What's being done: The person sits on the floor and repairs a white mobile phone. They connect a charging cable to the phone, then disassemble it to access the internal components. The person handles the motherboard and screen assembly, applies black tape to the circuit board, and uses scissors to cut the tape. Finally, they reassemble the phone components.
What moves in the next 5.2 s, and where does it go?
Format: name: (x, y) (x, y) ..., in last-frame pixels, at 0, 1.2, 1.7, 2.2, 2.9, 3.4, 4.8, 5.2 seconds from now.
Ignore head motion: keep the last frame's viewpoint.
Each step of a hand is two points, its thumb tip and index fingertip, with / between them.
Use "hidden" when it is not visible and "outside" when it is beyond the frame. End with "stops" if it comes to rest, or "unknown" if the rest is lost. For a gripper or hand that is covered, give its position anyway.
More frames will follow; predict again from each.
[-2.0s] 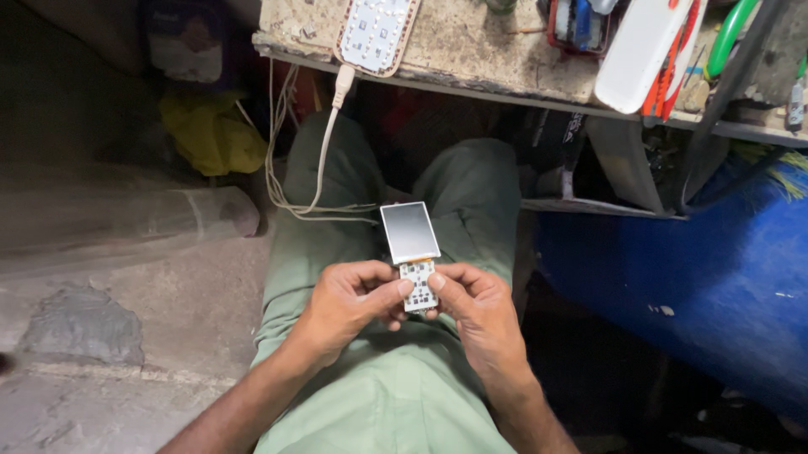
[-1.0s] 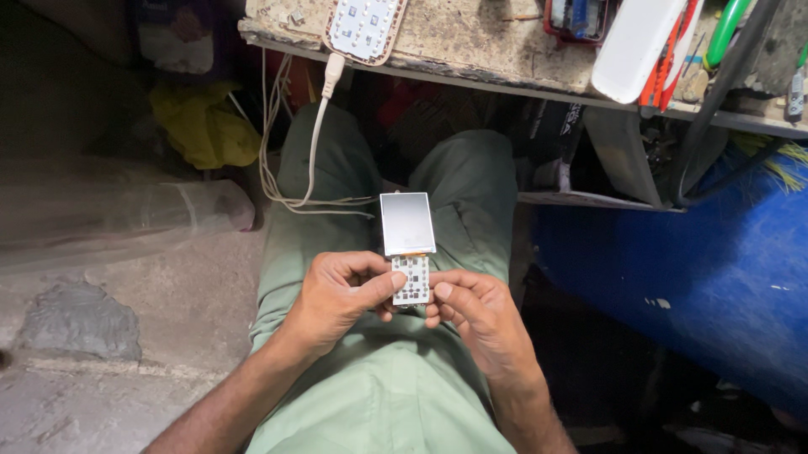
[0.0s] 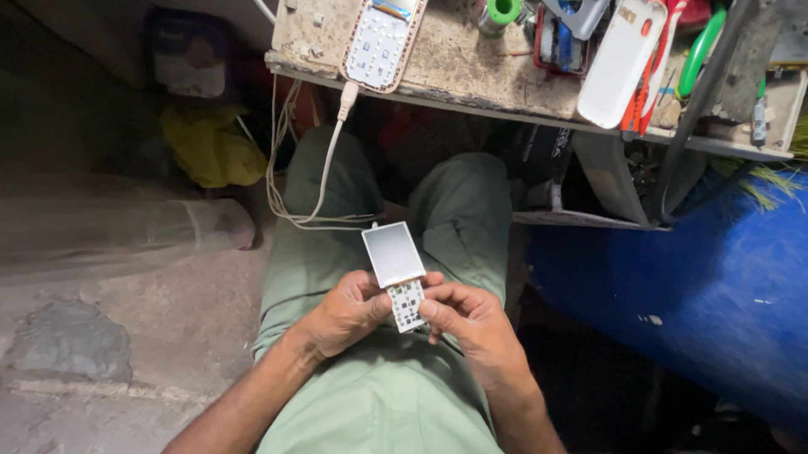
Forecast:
white keypad membrane: (407, 305) (428, 314) (411, 295) (414, 295) (408, 291) (405, 293) stops
left hand: (389, 299)/(426, 276) (380, 285)/(415, 270) (384, 288)/(407, 275) (386, 293)/(406, 287) stops
right hand: (426, 306)/(416, 304) (434, 313)/(424, 285) (410, 300)/(423, 277) (418, 291)/(429, 268) (419, 289)/(421, 271) (418, 291)/(420, 276) (419, 295)/(421, 281) (419, 296)/(420, 286)

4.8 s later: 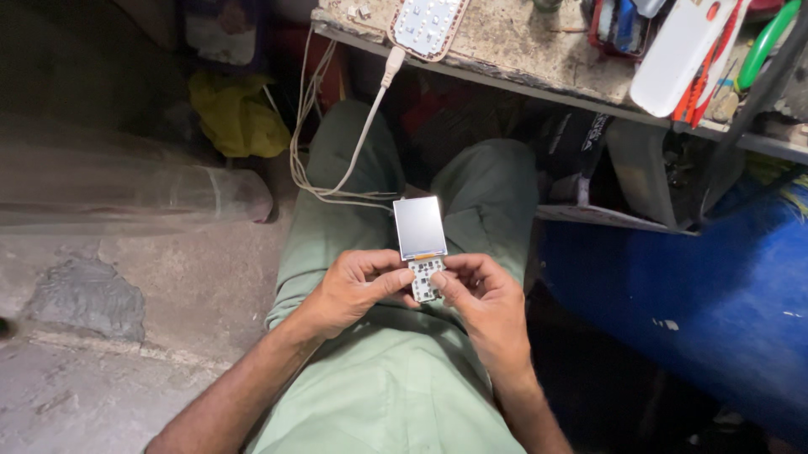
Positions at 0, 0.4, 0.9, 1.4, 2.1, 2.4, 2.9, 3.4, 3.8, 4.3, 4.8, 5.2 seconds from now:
phone circuit board with screen: (423, 247) (425, 248) (430, 250) (439, 242) (448, 243) (449, 243) (450, 245) (448, 248) (445, 245) (449, 242) (515, 115) (496, 79)
white keypad membrane: (428, 280) (428, 279) (430, 282) (439, 273) (446, 274) (447, 275) (449, 278) (447, 281) (444, 277) (446, 273) (505, 159) (489, 119)
left hand: (408, 273)/(427, 271) (409, 274)/(427, 274) (414, 275)/(431, 276) (429, 273)/(434, 282) (438, 274)/(444, 282) (437, 277)/(442, 285) (439, 279)/(445, 288) (437, 283)/(443, 291) (434, 278)/(438, 289) (437, 272)/(441, 283) (494, 158)/(505, 170) (484, 124)/(494, 145)
right hand: (440, 278)/(442, 264) (440, 279)/(441, 269) (447, 278)/(440, 271) (460, 271)/(451, 265) (469, 280)/(456, 274) (468, 281)/(457, 275) (470, 283)/(459, 277) (466, 284)/(457, 281) (466, 281)/(455, 277) (466, 277)/(456, 274) (530, 165)/(517, 161) (516, 123)/(504, 124)

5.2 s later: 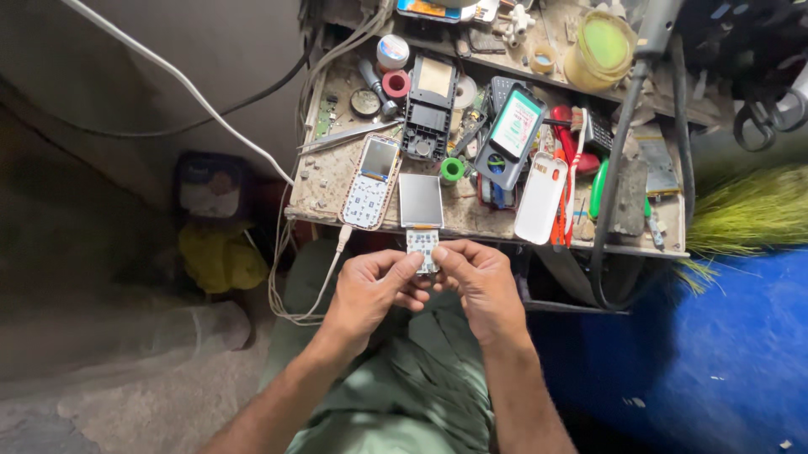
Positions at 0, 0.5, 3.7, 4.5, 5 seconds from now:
phone circuit board with screen: (422, 222) (425, 208) stops
white keypad membrane: (422, 250) (425, 237) stops
black tape roll: hidden hidden (492, 296) (437, 366) (439, 350)
left hand: (414, 256)/(427, 270) (415, 239)/(427, 251) (399, 370)/(405, 342) (420, 383)/(421, 361) (429, 376)/(431, 353)
right hand: (441, 251)/(434, 252) (444, 241)/(432, 239) (512, 297)/(511, 283) (453, 381)/(443, 344) (438, 376)/(446, 347)

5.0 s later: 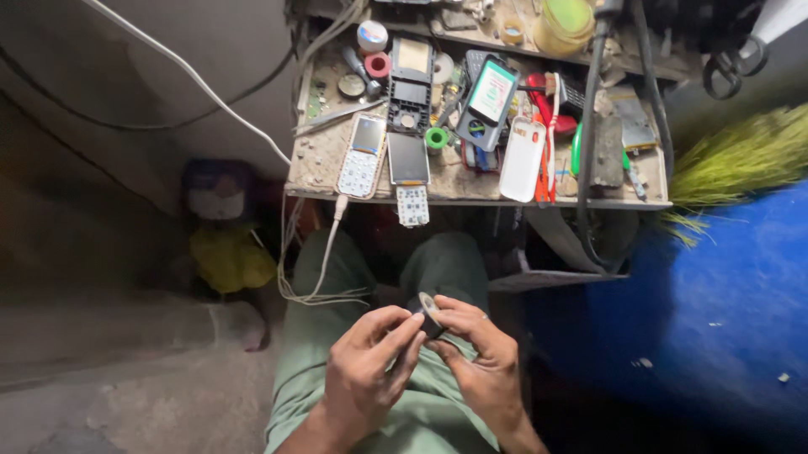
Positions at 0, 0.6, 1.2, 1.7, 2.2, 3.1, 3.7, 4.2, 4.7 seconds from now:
black tape roll: (427, 315) (428, 318) (427, 320) (429, 341) (431, 341) (431, 339) (425, 339) (423, 325) (420, 329)
left hand: (417, 338)/(416, 315) (420, 339)/(412, 319) (413, 333)/(406, 311) (413, 352)/(418, 331) (419, 354)/(410, 342) (419, 353)/(411, 340) (406, 349)/(405, 331) (408, 338)/(401, 332) (395, 341)/(396, 323)
right hand: (431, 343)/(435, 314) (419, 343)/(431, 328) (431, 343)/(434, 312) (440, 336)/(429, 318) (439, 331)/(429, 314) (438, 329)/(430, 310) (428, 329)/(421, 311) (431, 313)/(423, 298) (424, 318)/(418, 300)

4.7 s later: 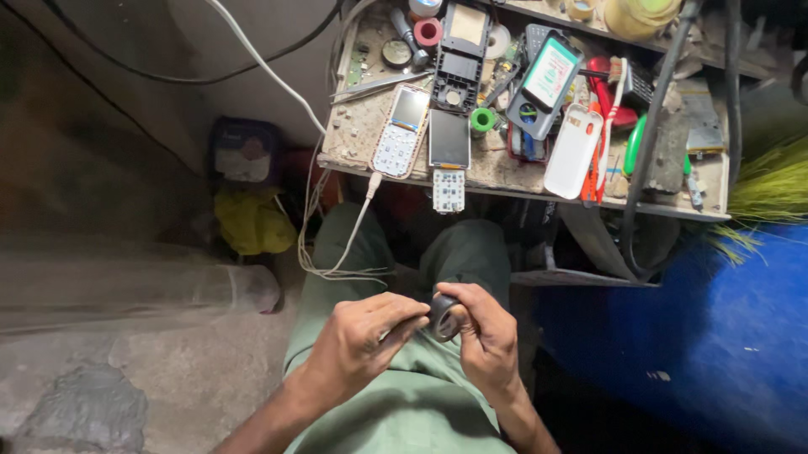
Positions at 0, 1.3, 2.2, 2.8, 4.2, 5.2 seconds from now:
black tape roll: (444, 317) (429, 321) (420, 331) hidden (412, 397) (412, 400)
scissors with dark handles: outside outside outside outside (542, 405) (501, 390)
left hand: (418, 326)/(422, 308) (418, 326)/(409, 320) (408, 317)/(400, 306) (393, 351)/(385, 352) (407, 379)/(408, 367) (408, 402)/(409, 382)
right hand: (450, 305)/(444, 286) (435, 304)/(421, 294) (421, 317)/(402, 314) (661, 245)/(658, 228) (555, 426)/(531, 381) (542, 412)/(507, 376)

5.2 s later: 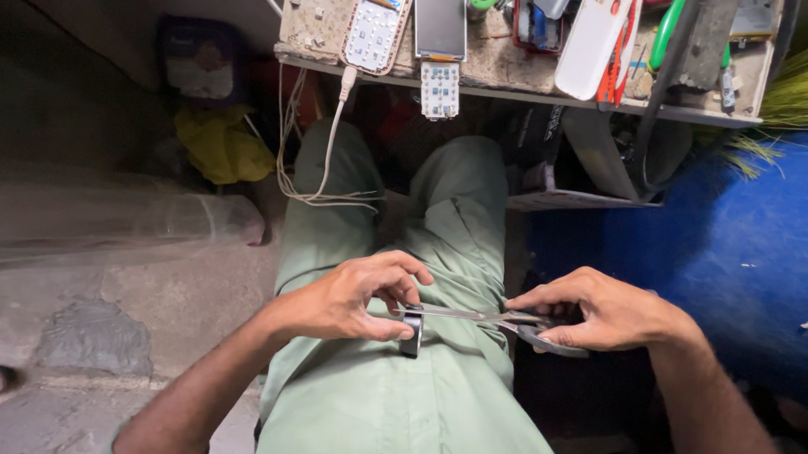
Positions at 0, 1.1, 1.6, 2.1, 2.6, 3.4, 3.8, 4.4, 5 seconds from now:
black tape roll: (412, 334) (411, 337) (398, 332) (384, 290) (407, 264) (422, 224) (435, 226) (575, 71) outside
scissors with dark handles: (505, 320) (499, 324) (713, 257) outside outside outside outside outside outside
small piece of black tape: hidden hidden (409, 260) (378, 248) (395, 211) (408, 181) (429, 183) (402, 167) (360, 143)
left hand: (407, 336)/(408, 316) (411, 337)/(411, 308) (389, 332)/(406, 264) (362, 275)/(378, 242) (399, 285)/(386, 209) (384, 211)/(400, 184) (400, 208)/(419, 179) (555, 132)/outside (383, 204)/(332, 109)
right hand: (548, 340)/(511, 305) (533, 344)/(502, 305) (713, 288)/(677, 242) outside outside outside outside (622, 87)/(578, 94) outside

